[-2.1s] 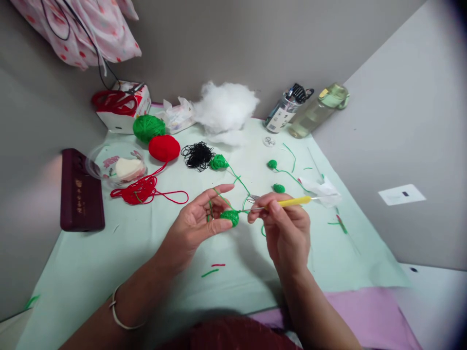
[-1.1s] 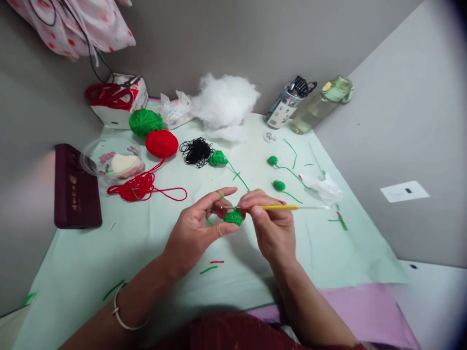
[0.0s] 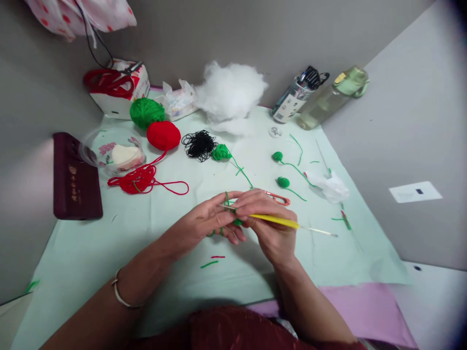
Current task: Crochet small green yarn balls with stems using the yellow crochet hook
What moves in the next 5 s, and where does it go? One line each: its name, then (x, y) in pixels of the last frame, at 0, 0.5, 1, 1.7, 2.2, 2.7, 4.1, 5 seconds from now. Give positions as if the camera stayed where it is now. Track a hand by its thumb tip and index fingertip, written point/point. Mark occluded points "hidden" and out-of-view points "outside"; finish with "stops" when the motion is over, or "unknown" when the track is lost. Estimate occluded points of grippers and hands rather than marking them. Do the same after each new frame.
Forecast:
yellow crochet hook: (276, 220) (269, 201) (263, 204) (269, 198) (276, 199) (278, 202) (262, 253) (293, 201)
small green crochet piece: (237, 220) (239, 215) (235, 219) (240, 209) (234, 209) stops
left hand: (243, 211)/(250, 198) (243, 207)/(246, 194) (242, 212)/(240, 197) (237, 211)/(240, 202) (235, 213)/(228, 173) (240, 220)/(211, 158) (244, 217)/(217, 164) (240, 215)/(226, 168)
right hand: (237, 212)/(238, 212) (238, 204)/(240, 204) (230, 207)/(232, 207) (239, 196)/(244, 194) (250, 194)/(241, 191) (254, 206)/(250, 202) (241, 218)/(224, 217) (266, 201)/(256, 203)

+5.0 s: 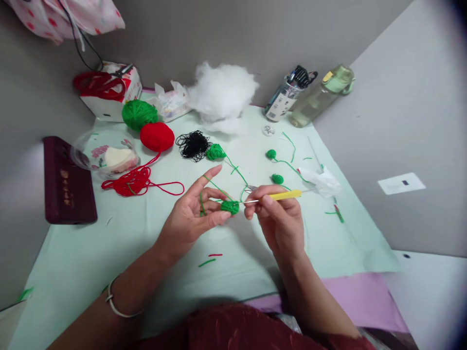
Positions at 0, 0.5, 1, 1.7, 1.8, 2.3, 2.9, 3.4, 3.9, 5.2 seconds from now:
yellow crochet hook: (283, 195) (289, 208) (283, 204) (286, 195) (287, 197) (282, 211) (256, 264) (294, 220) (292, 201) (266, 252)
small green crochet piece: (230, 207) (230, 207) (236, 213) (230, 213) (228, 212) (226, 212) (234, 210) (232, 214) (230, 226) (238, 217)
left hand: (234, 211)/(220, 167) (232, 208)/(231, 178) (241, 218)/(238, 185) (234, 218)/(234, 185) (232, 218)/(233, 186) (226, 215)/(232, 188) (244, 216)/(230, 182) (237, 221)/(231, 179) (240, 236)/(246, 199) (242, 214)/(236, 183)
right hand: (259, 197)/(249, 200) (261, 201)/(252, 198) (255, 202)/(249, 200) (263, 202)/(253, 206) (262, 203)/(250, 208) (249, 213)/(240, 215) (238, 220)/(221, 226) (259, 215)/(246, 211) (268, 205)/(262, 212) (247, 214)/(233, 209)

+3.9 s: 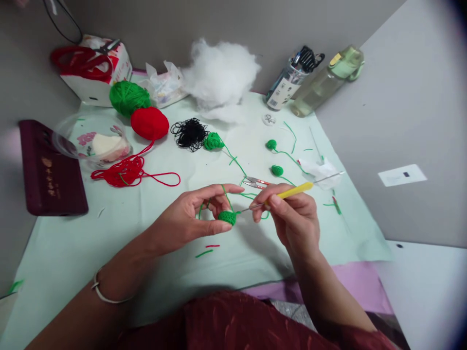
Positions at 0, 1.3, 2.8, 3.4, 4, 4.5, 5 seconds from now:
yellow crochet hook: (293, 192) (264, 244) (285, 184) (282, 186) (276, 188) (267, 238) (285, 212)
small green crochet piece: (227, 218) (236, 209) (229, 211) (225, 210) (225, 211) (224, 208) (228, 208)
left hand: (238, 227)/(245, 190) (240, 205)/(234, 173) (235, 216)/(240, 183) (227, 213)/(239, 198) (225, 215)/(229, 212) (230, 213)/(233, 181) (238, 212)/(236, 188)
right hand: (268, 196)/(261, 203) (245, 205)/(231, 200) (260, 195)/(251, 200) (255, 197)/(241, 205) (247, 199)/(236, 206) (238, 214)/(225, 218) (251, 209)/(238, 212)

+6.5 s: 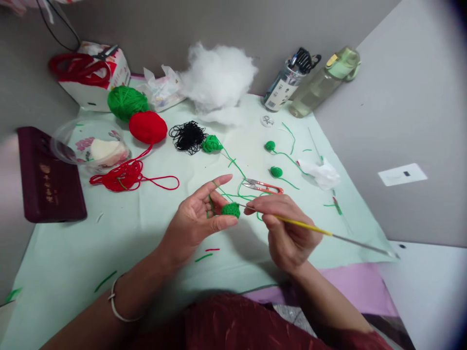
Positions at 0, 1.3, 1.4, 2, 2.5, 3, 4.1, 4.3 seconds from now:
yellow crochet hook: (302, 225) (292, 191) (286, 205) (277, 196) (283, 198) (289, 196) stops
left hand: (240, 219)/(231, 177) (240, 214)/(241, 185) (245, 223)/(241, 186) (242, 220)/(234, 180) (243, 222)/(234, 176) (238, 221)/(236, 181) stops
right hand: (260, 214)/(250, 208) (269, 196)/(257, 203) (256, 205)/(246, 207) (252, 204)/(243, 202) (257, 203)/(252, 203) (261, 205)/(250, 212) (268, 199)/(256, 207) (263, 205)/(254, 212)

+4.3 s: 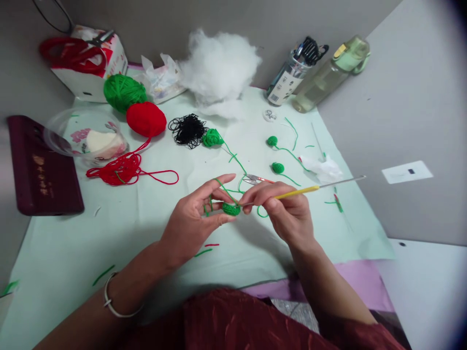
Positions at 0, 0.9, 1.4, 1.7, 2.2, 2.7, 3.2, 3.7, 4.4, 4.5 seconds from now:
yellow crochet hook: (296, 193) (276, 239) (266, 263) (260, 249) (302, 224) (298, 199) (274, 239) (306, 191) (284, 191) (287, 188)
left hand: (240, 213)/(235, 177) (243, 208)/(228, 174) (241, 206)/(234, 173) (242, 209)/(222, 166) (241, 209)/(235, 174) (238, 217)/(244, 185) (241, 212)/(243, 181) (238, 208)/(244, 184) (242, 217)/(243, 190) (242, 215)/(241, 187)

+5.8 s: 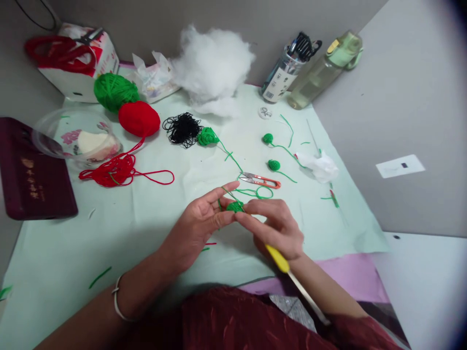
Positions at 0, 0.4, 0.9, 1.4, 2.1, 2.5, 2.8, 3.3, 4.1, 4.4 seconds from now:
yellow crochet hook: hidden (305, 198) (288, 204) (285, 196) (282, 192) (257, 200) (267, 200) (256, 188) (240, 183) (242, 182)
small green crochet piece: (235, 207) (228, 210) (233, 209) (233, 207) (235, 217) (224, 206) (231, 206) (217, 193) (211, 196) (214, 192)
left hand: (242, 209)/(240, 182) (237, 213)/(237, 181) (234, 208)/(233, 174) (235, 209)/(229, 170) (241, 219)/(239, 177) (235, 208)/(228, 171) (231, 201)/(225, 172) (228, 196)/(222, 172) (220, 197)/(222, 181) (224, 195)/(224, 178)

